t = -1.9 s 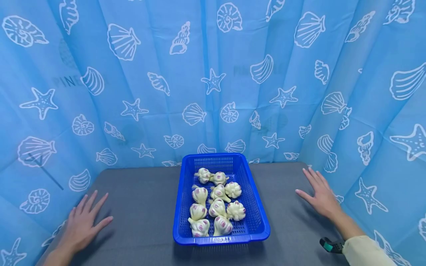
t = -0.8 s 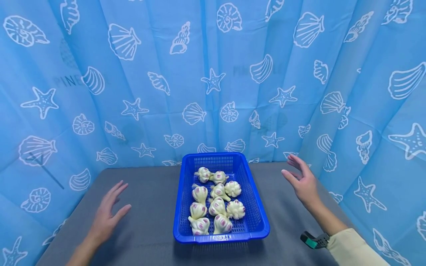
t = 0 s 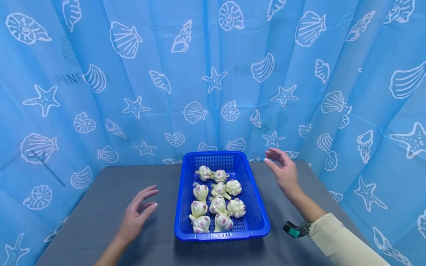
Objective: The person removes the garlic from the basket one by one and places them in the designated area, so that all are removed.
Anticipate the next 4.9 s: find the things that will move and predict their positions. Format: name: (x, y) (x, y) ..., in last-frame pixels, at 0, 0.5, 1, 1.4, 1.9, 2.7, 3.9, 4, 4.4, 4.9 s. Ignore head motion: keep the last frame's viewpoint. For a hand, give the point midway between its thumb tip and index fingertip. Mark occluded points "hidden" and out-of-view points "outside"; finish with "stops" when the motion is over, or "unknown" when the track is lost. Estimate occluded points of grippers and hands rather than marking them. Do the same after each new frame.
white garlic bulb with purple streaks: (220, 190) (220, 190) (220, 190) (220, 190) (220, 190) (215, 192) (221, 182) (221, 180) (226, 173) (235, 162)
left hand: (161, 196) (173, 200) (181, 201) (185, 201) (187, 204) stops
right hand: (271, 154) (255, 152) (238, 156) (226, 163) (218, 175) (214, 191) (220, 179) (221, 177) (226, 170) (234, 158)

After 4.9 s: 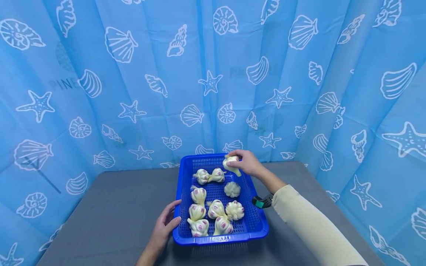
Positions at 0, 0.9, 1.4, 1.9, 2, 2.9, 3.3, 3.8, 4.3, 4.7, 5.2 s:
white garlic bulb with purple streaks: (232, 164) (253, 155) (257, 161) (258, 171) (258, 172) stops
right hand: (232, 160) (254, 152) (258, 161) (259, 170) (259, 172) (259, 171) (262, 168) (261, 159) (257, 151) (253, 149) (243, 149)

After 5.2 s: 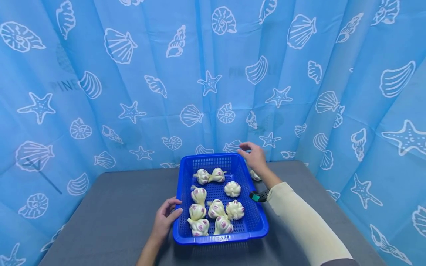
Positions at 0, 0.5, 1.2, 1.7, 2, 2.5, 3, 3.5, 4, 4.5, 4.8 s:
white garlic bulb with purple streaks: (218, 175) (218, 175) (218, 175) (218, 175) (218, 175) (216, 177) (217, 179) (217, 177) (220, 173) (224, 169) (230, 165)
right hand: (243, 148) (235, 150) (226, 158) (221, 165) (218, 170) (220, 178) (220, 177) (221, 174) (223, 170) (228, 167) (234, 163)

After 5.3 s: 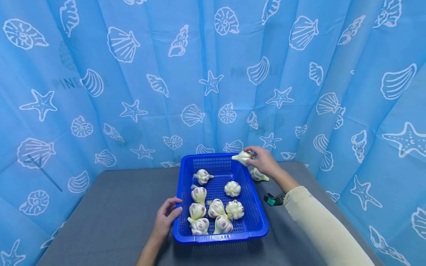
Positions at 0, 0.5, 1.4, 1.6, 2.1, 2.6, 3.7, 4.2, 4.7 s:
white garlic bulb with purple streaks: (244, 157) (257, 157) (271, 170) (270, 171) stops
right hand: (249, 156) (263, 156) (276, 168) (276, 170) (274, 171) (279, 166) (258, 153) (244, 152) (232, 158)

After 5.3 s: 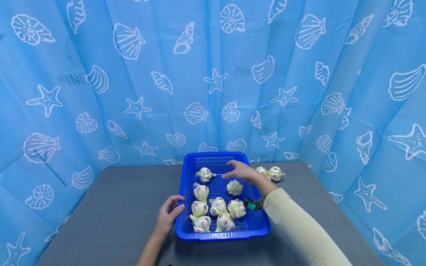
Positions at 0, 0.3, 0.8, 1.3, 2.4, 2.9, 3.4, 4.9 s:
white garlic bulb with purple streaks: (235, 188) (235, 188) (229, 190) (224, 187) (226, 174) (231, 168) (241, 161) (265, 178)
right hand: (229, 171) (226, 177) (222, 184) (223, 186) (226, 173) (232, 167) (242, 158) (268, 175)

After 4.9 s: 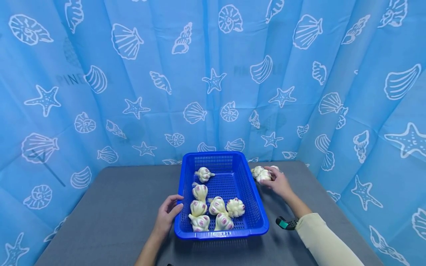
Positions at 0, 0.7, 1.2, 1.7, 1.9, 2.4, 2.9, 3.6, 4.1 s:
right hand: (266, 175) (267, 182) (269, 181) (272, 173) (271, 167) (260, 156) (244, 154) (223, 164) (211, 173)

